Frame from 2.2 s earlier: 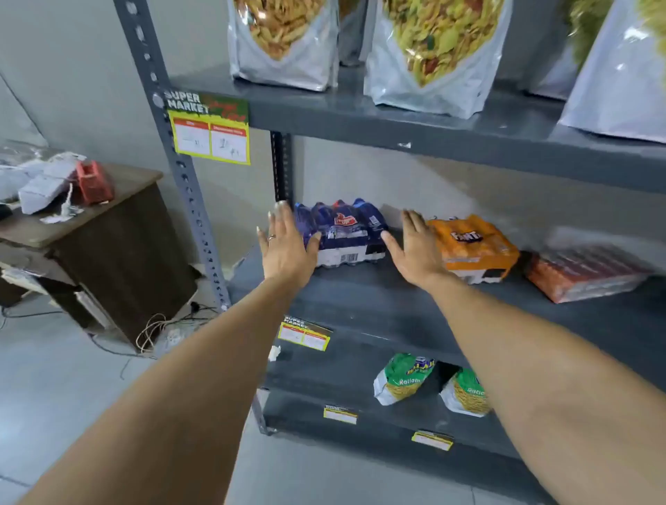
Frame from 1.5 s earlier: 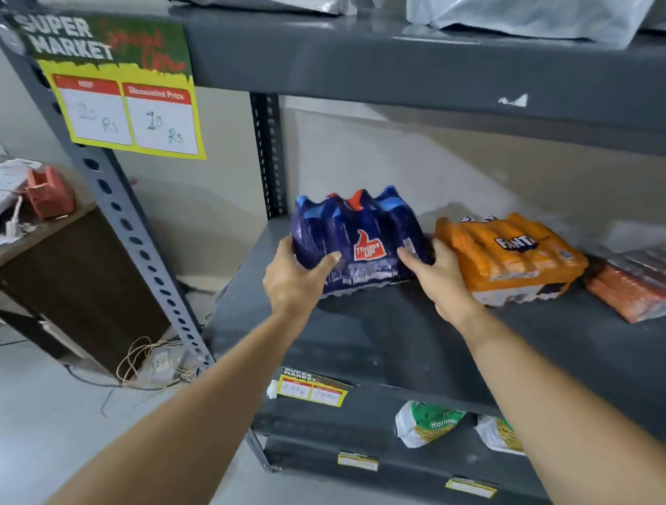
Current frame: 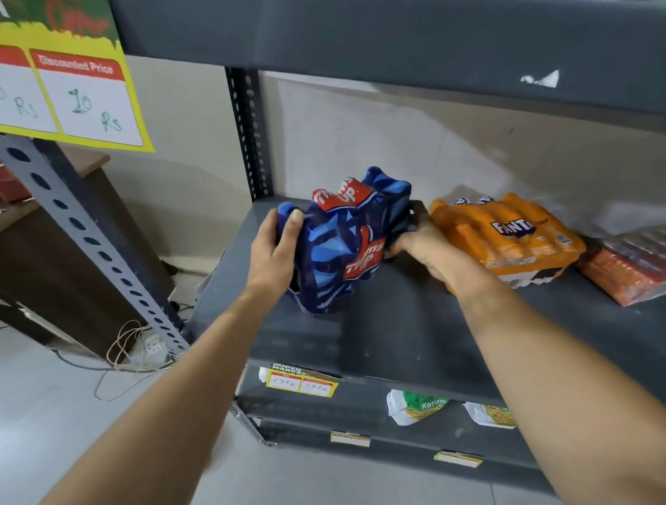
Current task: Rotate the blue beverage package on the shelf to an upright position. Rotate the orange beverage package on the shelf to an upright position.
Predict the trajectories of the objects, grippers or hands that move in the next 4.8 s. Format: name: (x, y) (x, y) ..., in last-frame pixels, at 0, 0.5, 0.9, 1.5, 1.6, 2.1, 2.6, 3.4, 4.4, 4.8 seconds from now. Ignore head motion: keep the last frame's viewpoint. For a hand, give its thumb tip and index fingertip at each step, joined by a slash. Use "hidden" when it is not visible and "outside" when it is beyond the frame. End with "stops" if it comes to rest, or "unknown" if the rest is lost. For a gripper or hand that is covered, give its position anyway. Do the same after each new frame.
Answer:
blue Thums Up bottle pack: (346, 239) (344, 247) (349, 276) (275, 273) stops
orange Fanta bottle pack: (510, 242) (510, 242) (510, 242) (510, 242) (503, 248) (532, 251) (533, 276) (550, 298) (564, 316) (551, 314)
left hand: (298, 207)/(307, 215) (279, 201)/(307, 222) (275, 235)/(307, 259) (457, 202)/(433, 201) (482, 207)/(461, 221) (521, 280)/(472, 251) (504, 317)/(469, 275) (597, 339)/(505, 274) (507, 302)/(480, 275) outside
right hand: (386, 258)/(392, 216) (381, 305)/(392, 244) (396, 342)/(402, 274) (559, 217)/(567, 217) (544, 227)/(549, 235) (576, 285)/(596, 264) (597, 285)/(581, 260) (577, 303)/(558, 269) (610, 376)/(585, 312) outside

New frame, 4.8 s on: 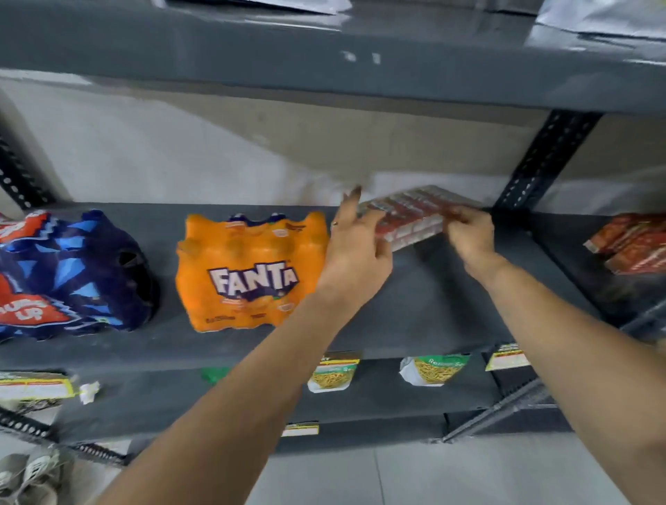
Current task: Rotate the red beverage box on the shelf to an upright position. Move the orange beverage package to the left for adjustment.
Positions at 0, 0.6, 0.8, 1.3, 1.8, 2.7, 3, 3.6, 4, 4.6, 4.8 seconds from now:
orange Fanta bottle pack: (253, 272) (253, 272) (253, 272) (253, 272) (253, 272) (253, 272) (253, 272) (253, 272) (253, 272) (273, 274) (301, 282)
red Maaza juice carton pack: (416, 216) (408, 219) (418, 229) (448, 252) (425, 263) (447, 269) (482, 287) (493, 295) stops
left hand: (376, 236)/(380, 212) (384, 229)/(371, 234) (391, 256)/(384, 242) (400, 237)/(395, 240) (432, 265)/(418, 261) (418, 238)/(409, 247) (445, 255)/(439, 262) (454, 260)/(449, 268) (421, 218)/(411, 197) (212, 232)/(208, 237) (244, 243)/(232, 245)
right hand: (450, 229)/(440, 216) (435, 219)/(443, 206) (472, 255)/(470, 233) (474, 285)/(504, 254) (487, 241)/(486, 225) (512, 249)/(504, 245) (548, 266)/(539, 264) (563, 276)/(551, 275) (558, 261)/(579, 227) (299, 284)/(327, 224) (331, 289)/(361, 228)

